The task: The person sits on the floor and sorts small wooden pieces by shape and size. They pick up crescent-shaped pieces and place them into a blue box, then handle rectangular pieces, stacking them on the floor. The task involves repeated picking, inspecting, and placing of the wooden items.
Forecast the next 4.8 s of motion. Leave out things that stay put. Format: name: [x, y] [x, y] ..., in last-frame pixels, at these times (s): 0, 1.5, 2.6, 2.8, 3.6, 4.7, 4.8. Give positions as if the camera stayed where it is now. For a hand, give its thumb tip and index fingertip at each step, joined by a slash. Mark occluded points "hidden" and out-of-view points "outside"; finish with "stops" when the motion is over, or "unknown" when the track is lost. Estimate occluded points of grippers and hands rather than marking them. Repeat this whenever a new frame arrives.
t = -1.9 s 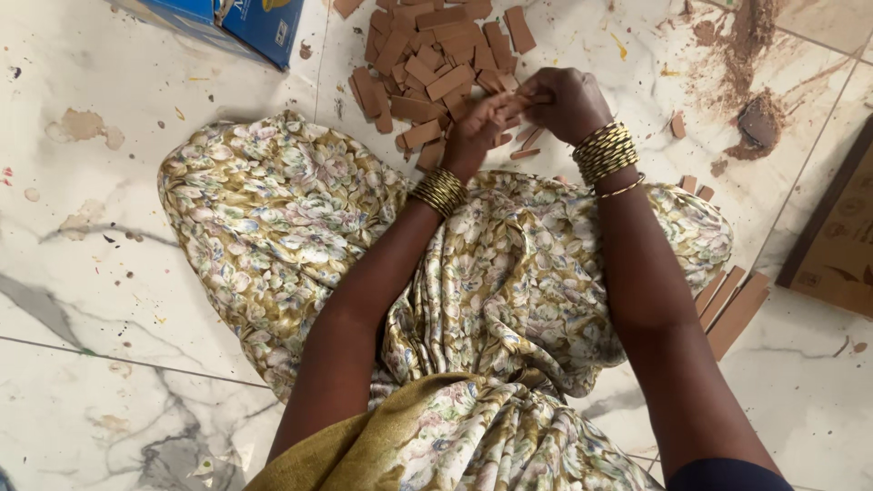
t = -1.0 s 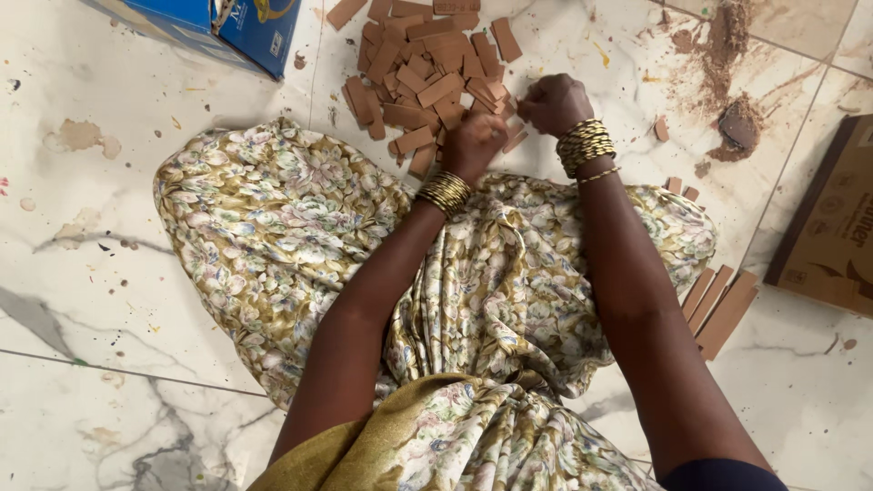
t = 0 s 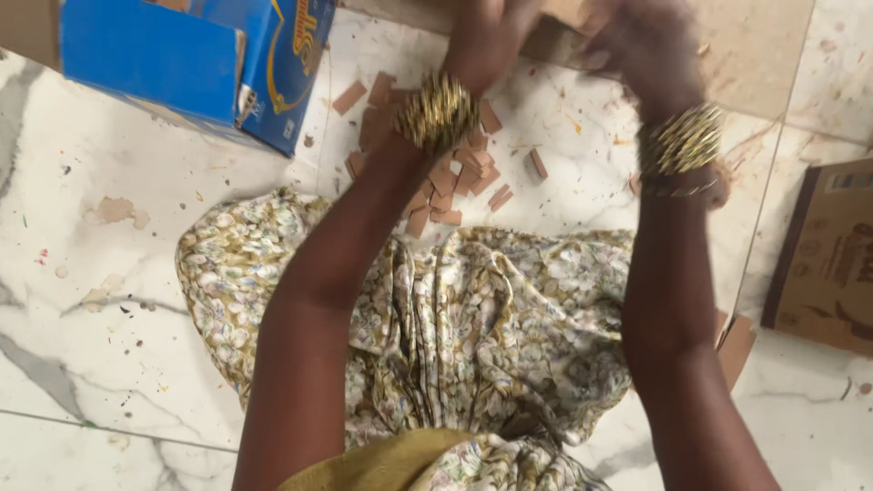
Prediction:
left hand: [539, 37]/[540, 27] [451, 172]/[456, 175] [405, 148]/[417, 150] [450, 165]/[453, 160] [439, 134]/[444, 126] outside [411, 3]/outside
right hand: [573, 67]/[567, 54] [501, 184]/[507, 181] [575, 171]/[579, 156] [538, 167]/[533, 154] [461, 110]/[471, 109] outside [621, 22]/[621, 6]

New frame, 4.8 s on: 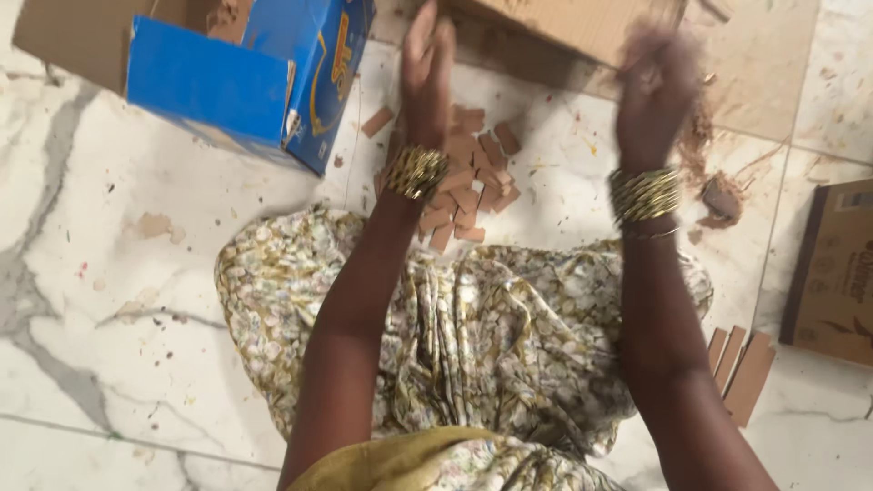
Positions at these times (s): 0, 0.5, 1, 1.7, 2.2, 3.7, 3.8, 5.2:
pile of small brown wooden pieces: [461, 175] [447, 165] [448, 157] [446, 153] [443, 146] [451, 138] stops
left hand: [442, 39]/[429, 12] [410, 185]/[378, 159] [389, 166]/[382, 161] [394, 181]/[390, 181] [359, 162]/[362, 162] [420, 182]/[413, 184] [413, 173]/[406, 177] [432, 186]/[424, 168]
right hand: [637, 56]/[638, 42] [461, 223]/[449, 213] [506, 177]/[496, 156] [485, 184]/[476, 178] [475, 199]/[467, 184] [475, 181]/[466, 168] [498, 179]/[484, 162] [493, 179]/[487, 142]

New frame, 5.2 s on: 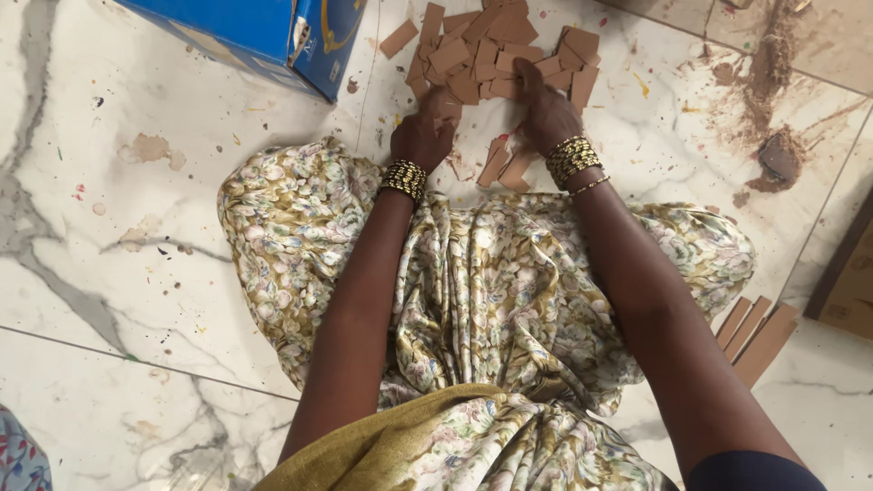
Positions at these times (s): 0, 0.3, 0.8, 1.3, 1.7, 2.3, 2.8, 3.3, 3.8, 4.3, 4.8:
pile of small brown wooden pieces: [494, 61] [499, 66] [489, 65] [492, 68] [493, 72] [547, 80] [547, 80] [520, 88] [501, 81] [490, 87] [497, 97]
left hand: [455, 118]/[447, 96] [458, 117]/[435, 74] [459, 115]/[454, 97] [455, 113]/[439, 79] [476, 117]/[470, 100] [460, 101]/[490, 99] outside [495, 103]/[504, 59] [451, 125]/[456, 105] [455, 127]/[459, 90] [456, 137]/[466, 136]
right hand: [524, 114]/[523, 68] [505, 137]/[492, 122] [539, 139]/[522, 116] [528, 127]/[527, 100] [525, 114]/[509, 107] [478, 141]/[484, 120] outside [539, 74]/[542, 40] [488, 144]/[461, 123] [515, 102]/[493, 61] [571, 106]/[572, 89]

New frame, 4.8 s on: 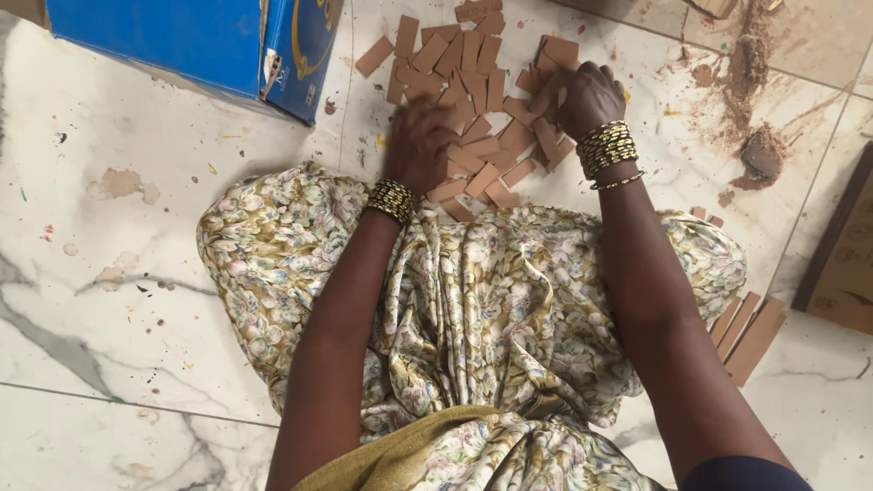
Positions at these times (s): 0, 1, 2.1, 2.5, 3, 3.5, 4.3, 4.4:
pile of small brown wooden pieces: [480, 109] [472, 115] [478, 118] [472, 129] [475, 109] [481, 93] stops
left hand: [440, 148]/[450, 146] [424, 122]/[436, 116] [473, 156]/[479, 140] [430, 202]/[422, 131] [431, 140]/[424, 101] [476, 180]/[489, 169] [448, 148]/[449, 133] [437, 138]/[435, 125]
right hand: [554, 110]/[554, 93] [540, 107]/[527, 93] [519, 143]/[511, 139] [523, 173]/[505, 178] [524, 137]/[503, 118] [507, 168]/[514, 137] [578, 124]/[565, 109] [577, 128]/[587, 110]

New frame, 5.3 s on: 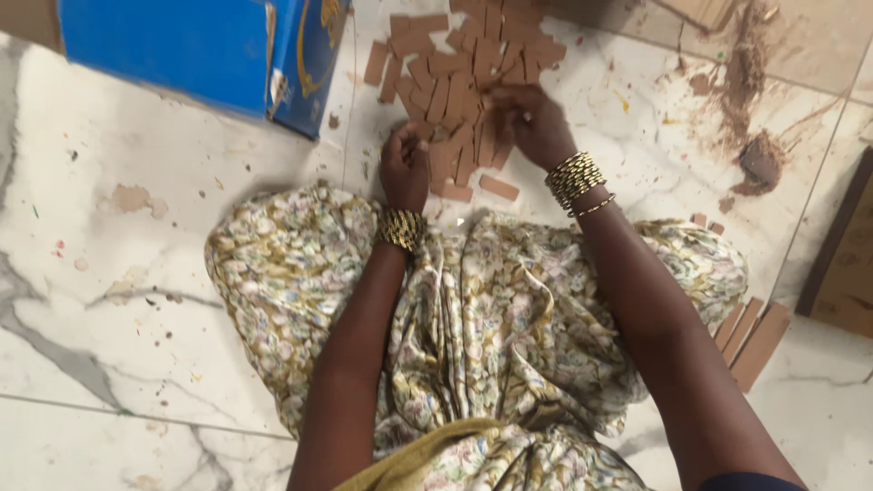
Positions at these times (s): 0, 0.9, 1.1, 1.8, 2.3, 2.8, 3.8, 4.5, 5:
pile of small brown wooden pieces: [467, 79] [454, 102] [447, 111] [459, 109] [462, 99] [460, 101] [453, 96] [441, 121] [446, 100]
left hand: [423, 144]/[414, 127] [453, 165]/[413, 109] [457, 161]/[416, 108] [445, 137]/[425, 102] [449, 205]/[443, 142] [410, 138]/[374, 108] [411, 137]/[395, 120] [417, 136]/[405, 120] [372, 135]/[374, 128]
right hand: [509, 114]/[497, 99] [440, 27]/outside [434, 60]/[459, 52] [506, 110]/[483, 99] [478, 210]/[490, 205] [524, 140]/[523, 116] [546, 104]/[521, 70] [416, 82]/[414, 76] [468, 226]/[459, 222]

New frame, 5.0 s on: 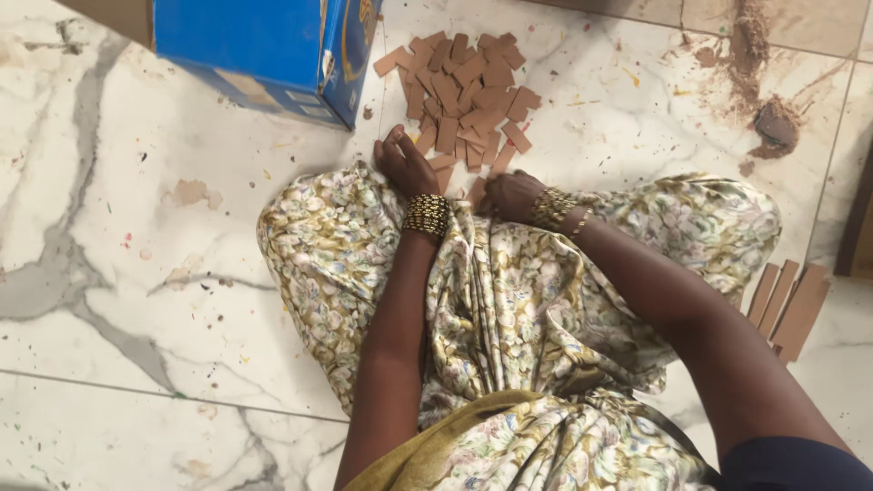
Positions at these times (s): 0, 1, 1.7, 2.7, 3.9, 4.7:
pile of small brown wooden pieces: [467, 98] [461, 83] [455, 69] [455, 69] [452, 60] [446, 65]
left hand: [401, 131]/[401, 128] [413, 124]/[419, 120] [423, 111]/[436, 112] [442, 116]/[447, 117] [403, 98]/[388, 100] [450, 106]/[460, 100]
right hand: [493, 214]/[484, 211] [549, 103]/[530, 80] outside outside [462, 120]/[459, 84] [476, 125]/[475, 116]

